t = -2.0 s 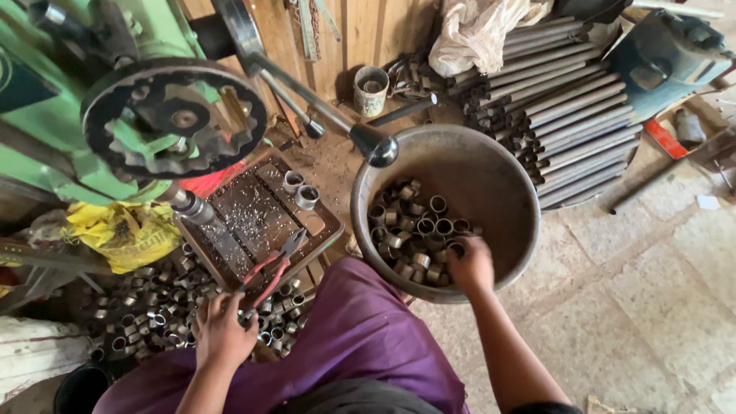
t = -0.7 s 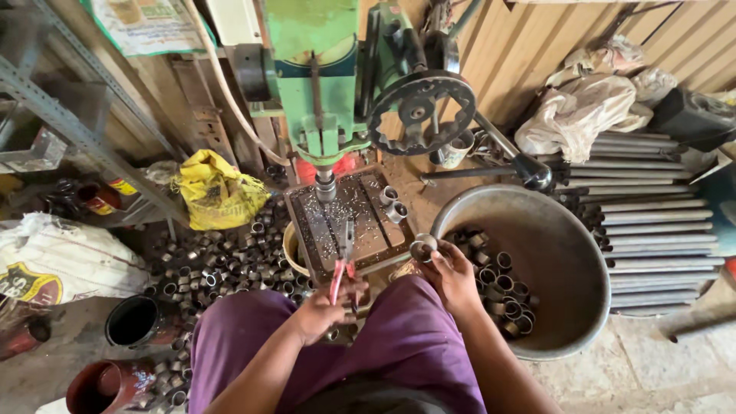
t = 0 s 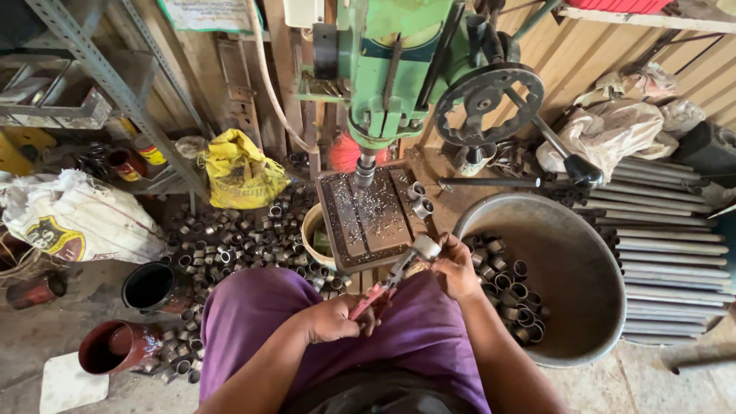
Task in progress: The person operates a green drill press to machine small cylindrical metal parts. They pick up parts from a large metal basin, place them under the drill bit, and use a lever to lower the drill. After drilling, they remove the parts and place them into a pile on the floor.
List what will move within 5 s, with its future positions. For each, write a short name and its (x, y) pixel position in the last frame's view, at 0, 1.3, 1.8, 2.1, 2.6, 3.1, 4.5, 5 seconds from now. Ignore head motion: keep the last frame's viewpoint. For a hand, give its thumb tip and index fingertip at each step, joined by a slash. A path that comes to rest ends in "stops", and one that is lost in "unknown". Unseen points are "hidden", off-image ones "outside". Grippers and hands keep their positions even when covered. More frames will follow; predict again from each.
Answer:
red-handled pliers: (385, 285) (337, 235) (330, 230) stops
short metal sleeve: (425, 247) (362, 221) (354, 216) stops
drill press feed lever with black handwheel: (488, 105) (488, 105) (488, 126) (493, 128) (494, 130) (495, 132) (498, 134) (504, 133)
left hand: (358, 332)/(368, 333) (330, 244)/(325, 234) (306, 243)/(316, 224) (306, 243)/(315, 224) (306, 244)/(315, 224) (309, 240)/(316, 224) (310, 242)/(315, 225) (306, 246)/(317, 224)
right hand: (433, 261)/(436, 248) (584, 217)/(594, 204) (556, 159)/(572, 142) (538, 169)/(540, 161) (531, 175)/(529, 164) (530, 177)/(529, 164) (527, 181)/(526, 169) (512, 182)/(511, 174)

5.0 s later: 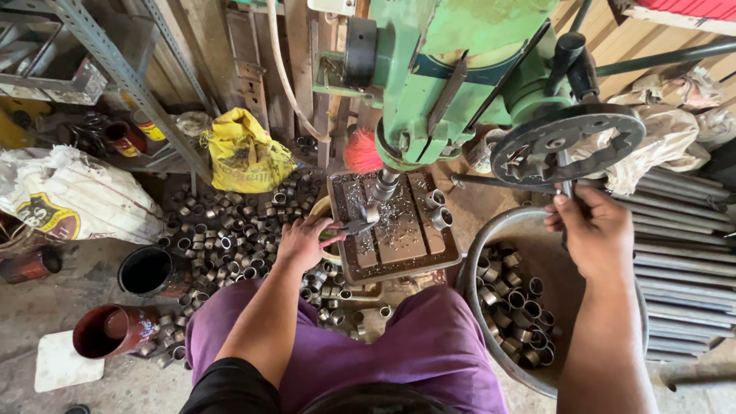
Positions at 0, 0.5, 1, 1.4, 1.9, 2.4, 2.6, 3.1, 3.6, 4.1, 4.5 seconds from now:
left hand: (317, 243)/(329, 220) (330, 235)/(327, 223) (330, 235)/(330, 221) (336, 236)/(328, 226) (337, 238)/(329, 226) (333, 237)/(329, 225) (337, 239)/(328, 224) (325, 240)/(329, 224) (329, 238)/(329, 226) (323, 233)/(325, 219) (335, 238)/(331, 222)
right hand: (561, 198)/(559, 188) (545, 197)/(554, 199) (551, 191)/(555, 198) (547, 190)/(552, 197) (545, 190)/(550, 194) (551, 192)/(556, 195) (554, 194)/(559, 196) (556, 194)/(560, 201) (542, 191)/(547, 191) (537, 189)/(536, 191) (624, 97)/(586, 79)

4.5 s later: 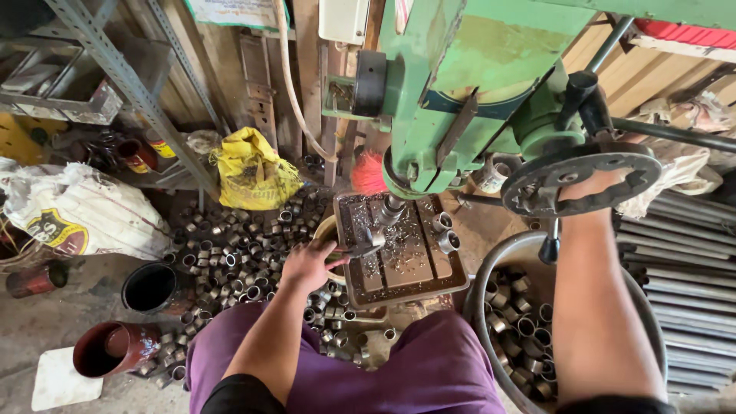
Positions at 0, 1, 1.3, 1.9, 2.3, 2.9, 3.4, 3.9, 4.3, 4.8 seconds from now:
red-handled pliers: (351, 252) (349, 251) (350, 250) (350, 252) (347, 245) (295, 266) (326, 262) (400, 302) (396, 300) (364, 266)
short metal sleeve: (376, 237) (372, 240) (374, 238) (374, 239) (370, 232) (323, 252) hidden hidden hidden hidden
short metal sleeve: hidden hidden hidden hidden hidden hidden (519, 296) (443, 290) (438, 292) (390, 252)
drill press feed lever with black handwheel: (575, 178) (560, 180) (564, 177) (564, 174) (578, 167) stops
left hand: (338, 260)/(335, 243) (334, 261)/(329, 245) (340, 260)/(331, 242) (338, 262)/(329, 249) (318, 267)/(328, 240) (284, 278)/(272, 267) (303, 288)/(304, 279) (360, 314)/(372, 304) (356, 308)/(371, 300) (336, 274)/(337, 263)
right hand: (627, 130)/(589, 111) (568, 232)/(567, 231) (568, 226)/(565, 221) (656, 245)/(691, 226) (660, 266)/outside (496, 317)/(505, 313) (526, 292)/(518, 295) (455, 273)/(448, 293) (443, 272)/(444, 280) (493, 268)/(492, 254)

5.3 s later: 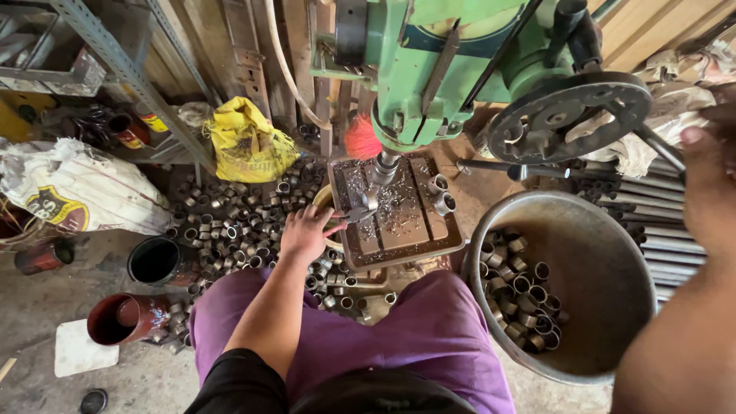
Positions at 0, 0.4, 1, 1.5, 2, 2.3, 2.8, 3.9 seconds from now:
left hand: (327, 225)/(330, 208) (326, 226)/(330, 209) (328, 225)/(331, 210) (326, 224)/(330, 211) (328, 226)/(332, 211) (322, 227)/(332, 209) (330, 229)/(329, 212) (328, 242)/(330, 227)
right hand: (688, 144)/(712, 113) (585, 190)/(589, 148) (590, 185)/(587, 153) (574, 186)/(576, 163) (556, 182)/(561, 164) (559, 181)/(562, 166) (628, 157)/(647, 132) (632, 148)/(646, 124)

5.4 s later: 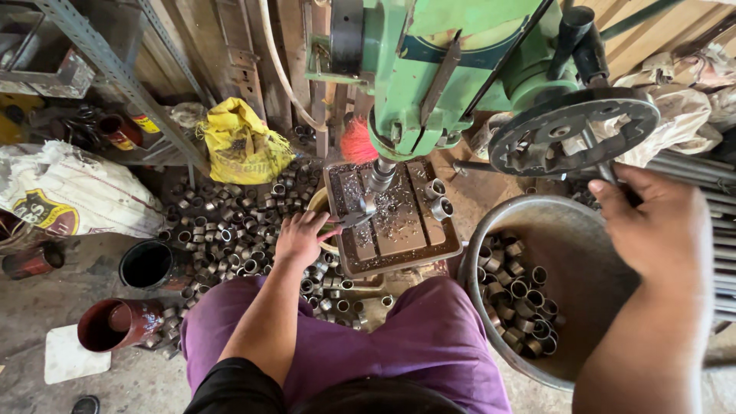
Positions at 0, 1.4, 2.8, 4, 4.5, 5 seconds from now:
drill press feed lever with black handwheel: (567, 131) (572, 131) (583, 127) (578, 127) (583, 127) (581, 138)
right hand: (593, 187)/(601, 176) (555, 184)/(565, 177) (554, 179)/(561, 172) (548, 178)/(554, 169) (546, 156)/(536, 163) (623, 27)/(595, 11)

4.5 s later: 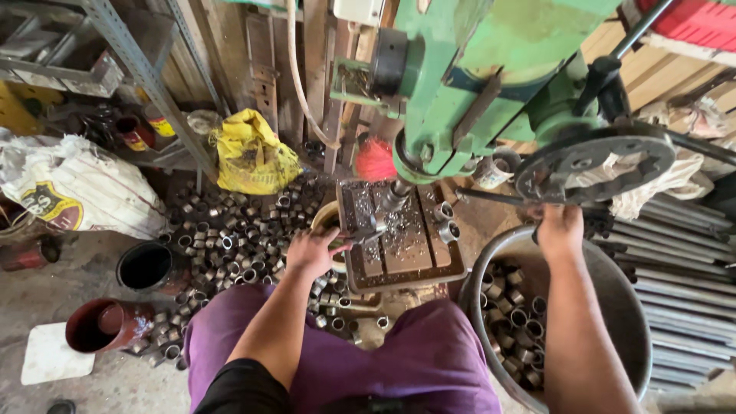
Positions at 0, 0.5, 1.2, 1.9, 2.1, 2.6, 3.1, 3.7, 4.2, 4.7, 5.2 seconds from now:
red-handled pliers: (358, 237) (356, 238) (353, 236) (354, 236) (356, 237) (355, 236) (351, 238) (276, 245) (266, 242) (347, 259) (397, 280)
short metal sleeve: (378, 223) (377, 224) (376, 224) (376, 224) (377, 226) (377, 221) (376, 225) (296, 230) hidden hidden hidden
short metal sleeve: hidden hidden hidden hidden hidden hidden hidden hidden (528, 311) (490, 276) (444, 275)
drill press feed lever with black handwheel: (591, 164) (591, 174) (578, 167) (582, 165) (583, 168) (606, 154) stops
left hand: (337, 246)/(338, 228) (343, 247)/(336, 232) (342, 245)/(333, 227) (340, 247)/(335, 231) (342, 247)/(336, 227) (337, 245)/(334, 228) (326, 265)/(336, 253) (279, 257)/(267, 251) (266, 250)/(247, 248) (326, 280)/(340, 270) (358, 297)/(377, 289)
right hand: (553, 189)/(542, 194) (633, 77)/(608, 60) (578, 232)/(569, 215) (557, 226)/(554, 217) (584, 220)/(585, 213) (682, 250)/outside (594, 286)/(626, 270) (496, 323)/(499, 320) (532, 301)/(531, 306) (500, 282)/(496, 267) (449, 275)/(441, 268)

